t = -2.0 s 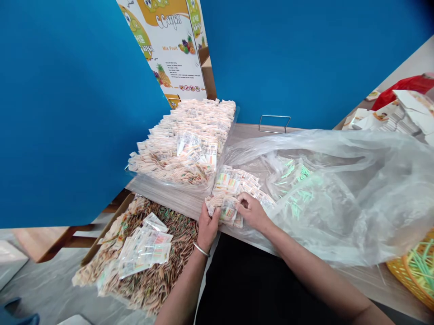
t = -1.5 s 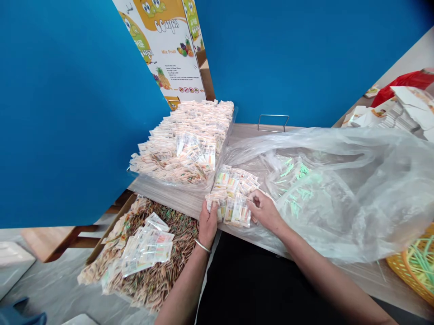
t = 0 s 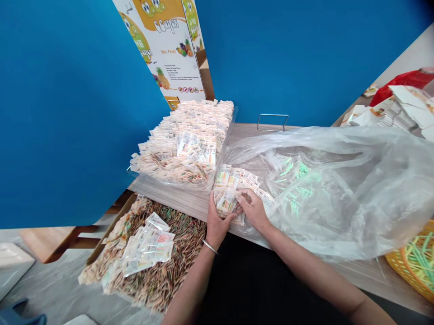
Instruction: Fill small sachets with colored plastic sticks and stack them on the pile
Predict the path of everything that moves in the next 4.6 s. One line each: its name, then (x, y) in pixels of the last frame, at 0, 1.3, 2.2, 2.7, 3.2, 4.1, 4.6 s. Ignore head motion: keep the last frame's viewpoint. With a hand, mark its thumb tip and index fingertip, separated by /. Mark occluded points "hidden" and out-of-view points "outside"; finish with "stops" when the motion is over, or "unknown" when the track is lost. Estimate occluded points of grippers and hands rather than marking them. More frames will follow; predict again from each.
bundle of filled sachets: (227, 202) (227, 200) (227, 213) (223, 219) (227, 226) (227, 235) (224, 234)
left hand: (235, 213)/(212, 192) (233, 208)/(212, 190) (229, 219)/(225, 206) (227, 221)/(205, 205) (228, 226)/(214, 208) (229, 230)/(229, 224) (227, 231)/(228, 223)
right hand: (237, 197)/(237, 195) (247, 193)/(250, 183) (227, 215)/(233, 189) (226, 229)/(223, 214) (236, 235)/(228, 216) (239, 216)/(236, 216) (235, 214)/(233, 215)

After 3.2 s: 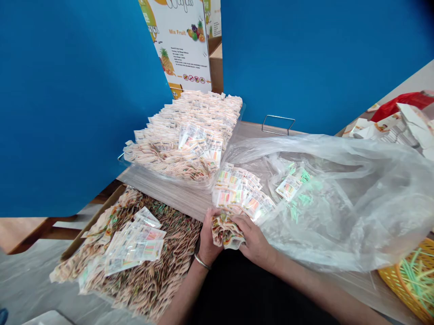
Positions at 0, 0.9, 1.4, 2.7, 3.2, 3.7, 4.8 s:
bundle of filled sachets: (227, 229) (225, 238) (222, 237) (207, 169) (150, 95) (85, 197) (150, 107)
left hand: (226, 229)/(213, 209) (228, 234)/(229, 226) (226, 234)/(227, 226) (204, 181)/(202, 168) (152, 109)/(151, 101) (93, 215)/(88, 204) (153, 122)/(153, 112)
right hand: (235, 239)/(229, 219) (238, 218)/(235, 219) (234, 217)/(232, 217) (225, 178)/(215, 175) (164, 110)/(164, 113) (99, 209)/(102, 207) (163, 122)/(163, 128)

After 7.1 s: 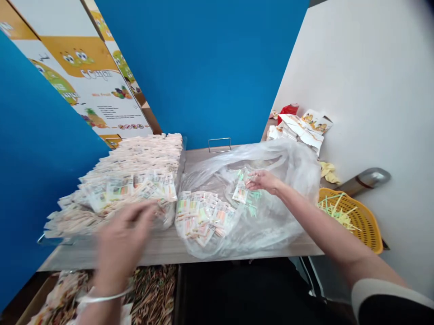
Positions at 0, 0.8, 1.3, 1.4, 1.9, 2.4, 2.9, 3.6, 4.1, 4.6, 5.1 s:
bundle of filled sachets: hidden hidden hidden hidden hidden hidden (195, 215) (194, 226) (195, 227) (192, 225) (196, 232)
single sachet of colored sticks: (241, 190) (245, 184) (247, 190) (246, 190) (243, 193) (253, 207) stops
large clear plastic bag: (254, 199) (254, 199) (254, 199) (254, 199) (254, 199) (254, 199) (270, 195) (259, 192) (255, 188) stops
left hand: (153, 209)/(152, 202) (236, 186)/(236, 189) (233, 197)/(236, 199) (234, 197)/(236, 199) (233, 197)/(236, 198) (212, 219)/(213, 217) (197, 225)/(197, 217) (170, 240)/(166, 237) (203, 238)/(195, 218) (196, 226)/(192, 221) (200, 240)/(190, 228)
right hand: (249, 179)/(249, 177) (257, 170)/(254, 172) (261, 190)/(256, 191) (259, 192)/(253, 193) (250, 204)/(248, 187) (257, 202)/(255, 203) (187, 198)/(197, 197) (194, 227)/(200, 216) (197, 227)/(199, 223) (207, 234)/(200, 207) (213, 228)/(197, 217)

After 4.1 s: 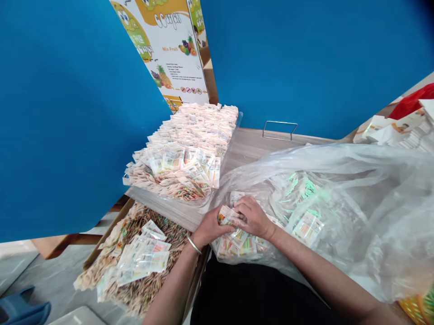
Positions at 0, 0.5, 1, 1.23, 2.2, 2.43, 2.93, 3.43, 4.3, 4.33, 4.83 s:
bundle of filled sachets: (229, 217) (227, 216) (230, 223) (230, 229) (230, 219) (233, 219) (223, 193) (177, 150) (171, 154) (173, 153) (101, 138)
left hand: (235, 231)/(231, 206) (231, 219)/(228, 210) (231, 233)/(224, 215) (230, 237)/(223, 218) (232, 228)/(226, 212) (232, 230)/(223, 212) (216, 221)/(197, 191) unknown
right hand: (232, 220)/(235, 216) (241, 234)/(239, 201) (247, 228)/(234, 211) (245, 235)/(232, 215) (238, 223)/(235, 198) (236, 228)/(230, 207) (217, 214)/(215, 190) (173, 161)/(177, 150) (171, 168)/(173, 151) (170, 168)/(171, 149) (95, 177)/(54, 129)

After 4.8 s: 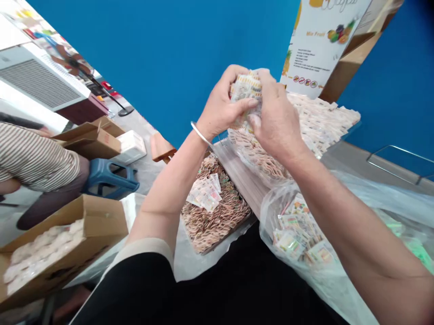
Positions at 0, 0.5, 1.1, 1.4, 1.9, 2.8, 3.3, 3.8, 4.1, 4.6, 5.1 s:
bundle of filled sachets: (247, 93) (198, 204) (204, 201) (208, 204) stops
bundle of filled sachets: hidden hidden hidden hidden (304, 220) (304, 220) (304, 220) (304, 220) (304, 220) (303, 229) (298, 226)
right hand: (255, 116)/(262, 72) (200, 207)/(195, 192) (211, 209)/(204, 193) (213, 207)/(208, 190) (253, 249)/(249, 237) (323, 239)/(320, 236) (421, 268)/(404, 258) outside outside/(421, 288) (362, 252)/(356, 241) (317, 231)/(315, 232)

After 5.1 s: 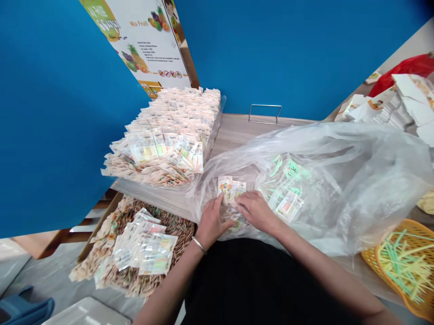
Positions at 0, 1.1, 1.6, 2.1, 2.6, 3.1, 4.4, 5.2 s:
bundle of filled sachets: (232, 209) (218, 208) (216, 204) (217, 206) (224, 224) (224, 204) (219, 198) (225, 197)
left hand: (235, 223)/(224, 194) (222, 209)/(221, 202) (220, 205)/(216, 194) (222, 207)/(220, 196) (232, 228)/(233, 223) (227, 211)/(223, 200) (223, 206)/(216, 190) (229, 201)/(226, 184)
right hand: (239, 206)/(239, 208) (254, 218)/(251, 202) (256, 214)/(250, 200) (255, 210)/(252, 211) (248, 204)/(252, 205) (231, 185)/(231, 181) (226, 193)/(221, 191) (227, 173)/(220, 179)

